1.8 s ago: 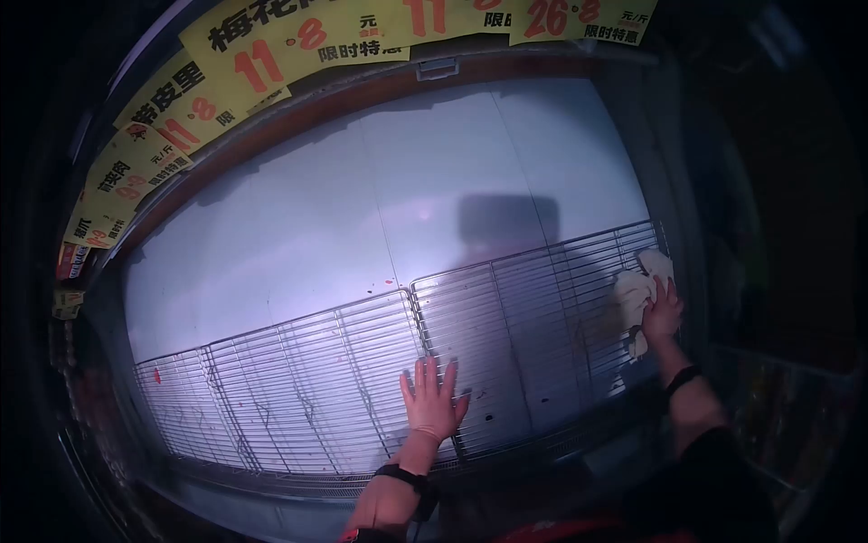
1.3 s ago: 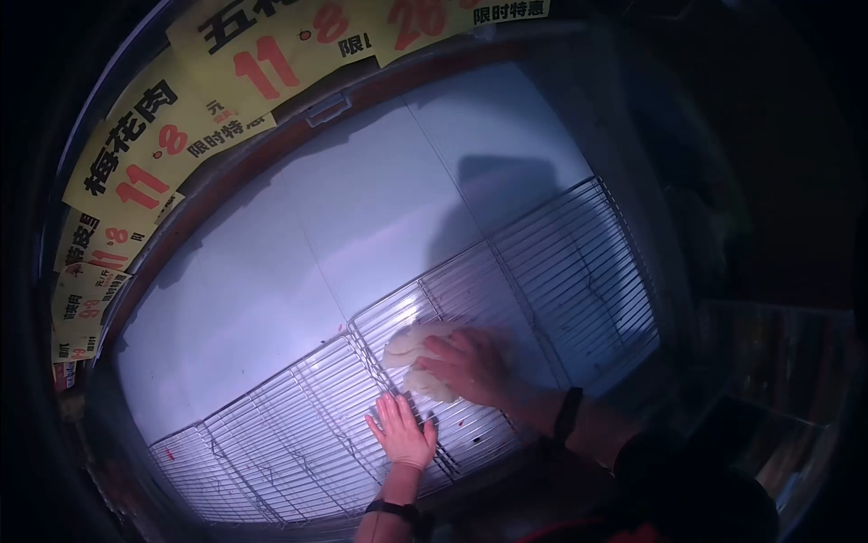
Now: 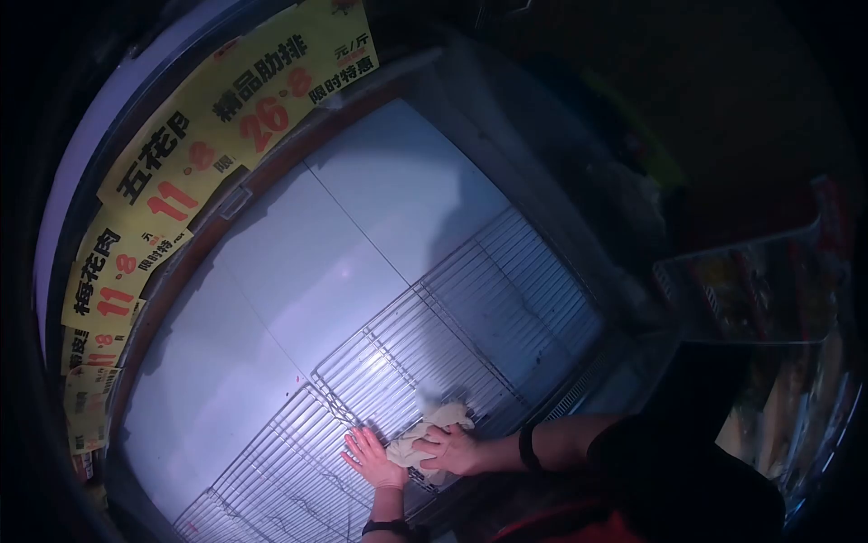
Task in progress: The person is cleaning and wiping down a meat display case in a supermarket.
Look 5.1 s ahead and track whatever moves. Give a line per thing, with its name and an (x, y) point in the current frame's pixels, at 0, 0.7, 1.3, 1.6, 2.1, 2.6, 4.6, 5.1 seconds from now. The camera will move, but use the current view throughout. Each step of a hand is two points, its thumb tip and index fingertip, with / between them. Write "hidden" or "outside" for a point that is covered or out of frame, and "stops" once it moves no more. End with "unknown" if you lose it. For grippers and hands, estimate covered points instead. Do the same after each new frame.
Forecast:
beige cleaning cloth: (429, 438) (572, 297) (519, 287) (483, 279) (408, 264) (384, 385) hidden hidden
metal wire rack: (461, 346) (456, 356) (440, 339) (412, 347) (427, 374) stops
left hand: (393, 452)/(362, 427) (422, 465)/(382, 456) (370, 448)/(378, 456) (353, 435)/(358, 438) (396, 450)/(396, 445) (297, 533)/(289, 529) unknown
right hand: (445, 460)/(433, 459) (566, 311)/(559, 299) (569, 299)/(553, 287) (541, 300)/(526, 276) (430, 255)/(412, 221) (396, 385)/(360, 343) unknown

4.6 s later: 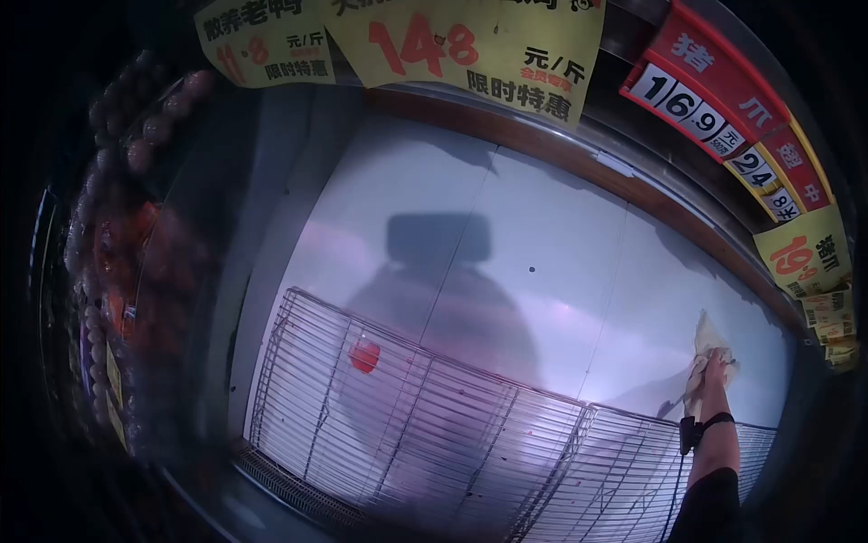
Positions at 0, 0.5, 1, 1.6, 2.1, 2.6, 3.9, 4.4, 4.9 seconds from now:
beige cleaning cloth: hidden hidden (563, 337) (715, 494) (744, 515) (735, 523) (739, 505) (761, 499) (778, 474)
metal wire rack: (739, 476) (739, 476) (739, 476) (739, 476) (739, 476) (739, 476) (740, 472) (765, 466) (785, 451)

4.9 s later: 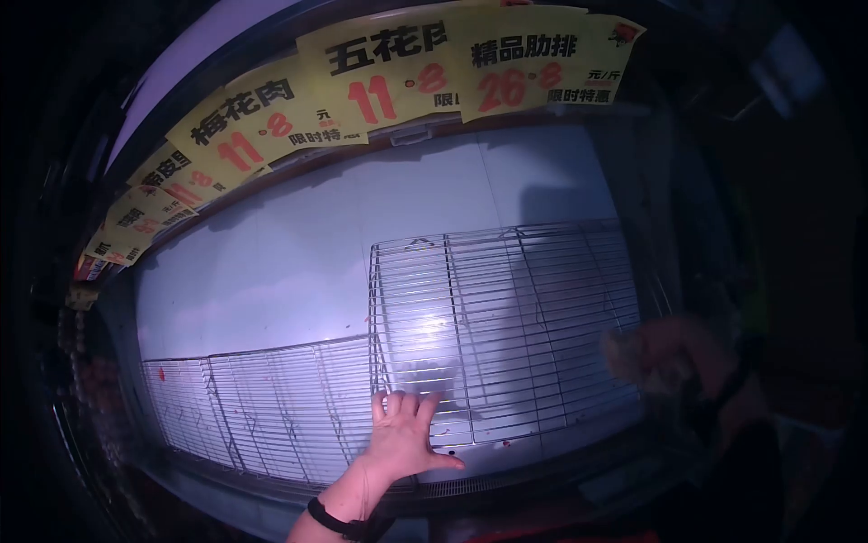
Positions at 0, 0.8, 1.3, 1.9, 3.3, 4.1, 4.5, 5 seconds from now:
beige cleaning cloth: (635, 358) (700, 376) (586, 400) (538, 356) (478, 427) (595, 302) (561, 386) (413, 428)
metal wire rack: (509, 337) (521, 329) (543, 304) (530, 280) (495, 221) (495, 222) (487, 214) (487, 214)
left hand: (459, 454)/(438, 394) (453, 446)/(444, 402) (450, 432)/(443, 384) (446, 415)/(442, 364) (420, 301)/(424, 258) (433, 317)/(427, 277) (326, 408)/(321, 389) (278, 468)/(266, 454)
right hand: (643, 374)/(629, 360) (705, 391)/(694, 355) (608, 389)/(598, 364) (562, 320)/(565, 299) (479, 448)/(463, 446) (605, 312)/(602, 288) (569, 402)/(562, 376) (428, 432)/(406, 392)

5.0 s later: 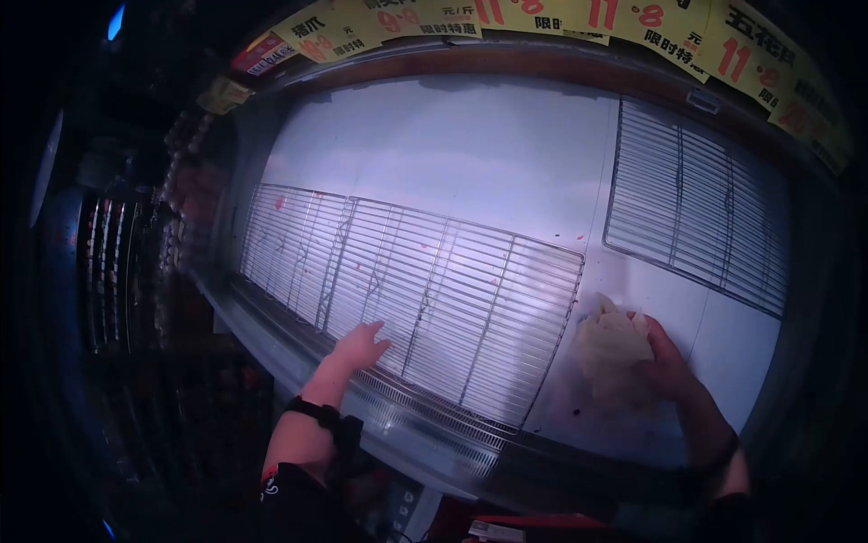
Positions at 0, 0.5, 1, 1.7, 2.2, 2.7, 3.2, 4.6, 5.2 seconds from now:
beige cleaning cloth: (613, 358) (501, 295) (348, 248) (548, 319) (562, 396) (566, 386) (549, 298) (610, 160) (647, 236)
wide metal wire rack: (445, 305) (445, 305) (445, 305) (445, 305) (455, 305) (444, 261) (439, 220) (505, 159) (514, 161)
left hand: (387, 342)/(379, 322) (364, 326)/(357, 282) (366, 324)/(366, 292) (351, 303)/(355, 286) (350, 306)/(341, 293) (318, 243)/(315, 245) (302, 204)/(302, 213) (511, 265)/(524, 238) (544, 266)/(557, 235)
right hand: (630, 367)/(625, 318) (501, 338)/(496, 301) (350, 274)/(343, 258) (547, 360)/(543, 325) (559, 401)/(561, 381) (559, 390)/(567, 365) (537, 316)/(557, 279) (608, 144)/(607, 148) (654, 233)/(663, 223)

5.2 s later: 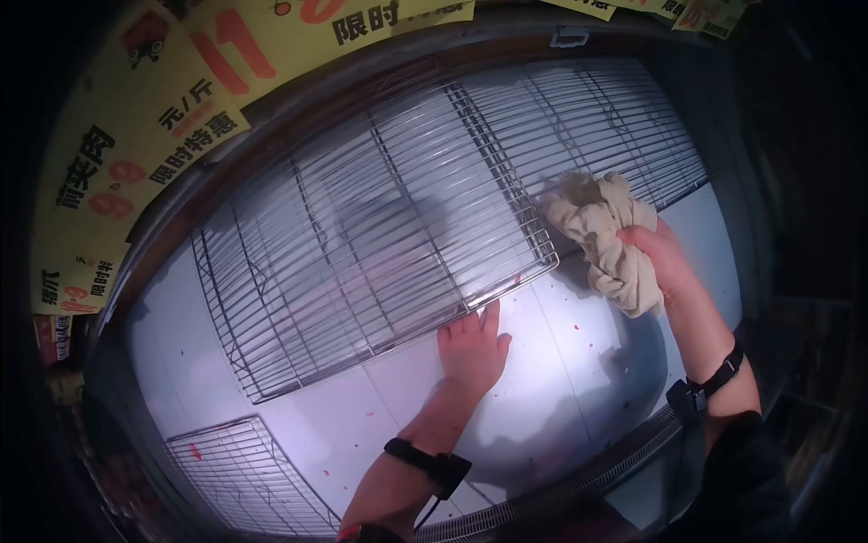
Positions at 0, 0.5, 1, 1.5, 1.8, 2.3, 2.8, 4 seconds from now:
beige cleaning cloth: (608, 239) (627, 326) (618, 331) (618, 328) (618, 331) (619, 333) (613, 364) (281, 514)
metal wire rack: (247, 482) (247, 482) (247, 482) (247, 482) (247, 482) (247, 482) (247, 482) (224, 491)
left hand: (503, 338)/(493, 299) (499, 361)/(484, 345) (506, 320)/(493, 315) (504, 319)/(497, 316) (506, 370)/(502, 366) outside outside (235, 510)/(224, 491)
right hand: (620, 234)/(608, 208) (642, 328)/(637, 296) (613, 371)/(631, 327) (612, 369)/(629, 325) (612, 368)/(630, 324) (616, 363)/(630, 317) (627, 366)/(606, 344) (274, 513)/(268, 489)

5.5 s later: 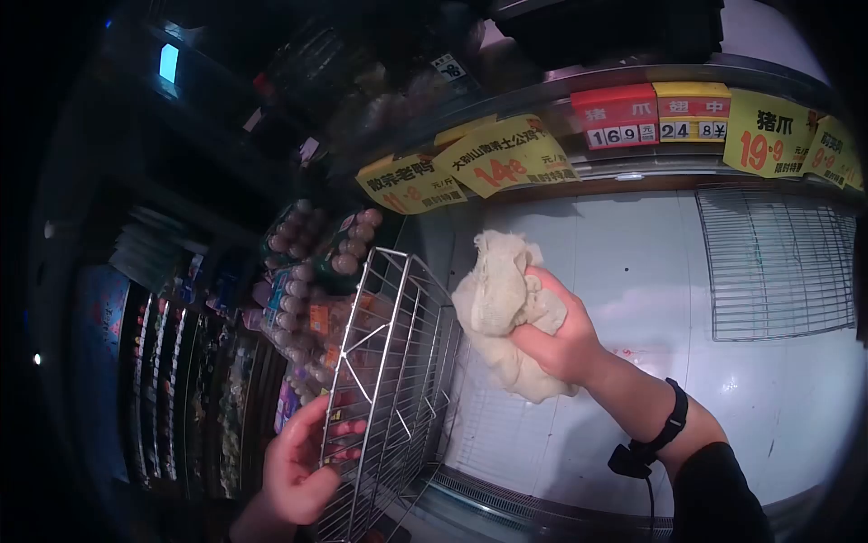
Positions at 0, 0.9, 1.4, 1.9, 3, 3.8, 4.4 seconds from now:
beige cleaning cloth: (509, 312) (358, 300) (398, 324) (314, 368) (396, 424) (457, 472) (609, 500)
metal wire rack: (387, 394) (329, 343) (325, 337) (334, 338) (316, 363) (359, 383) (531, 435)
left hand: (333, 468)/(330, 393) (263, 387)/(261, 352) (255, 370)/(249, 334) (252, 379)/(241, 336) (237, 384)/(228, 336) (262, 392)/(275, 327) (543, 474)/(551, 406)
right hand: (511, 334)/(503, 281) (348, 332)/(340, 298) (394, 333)/(392, 307) (325, 400)/(313, 367) (399, 419)/(390, 403) (453, 454)/(448, 443) (603, 496)/(599, 453)

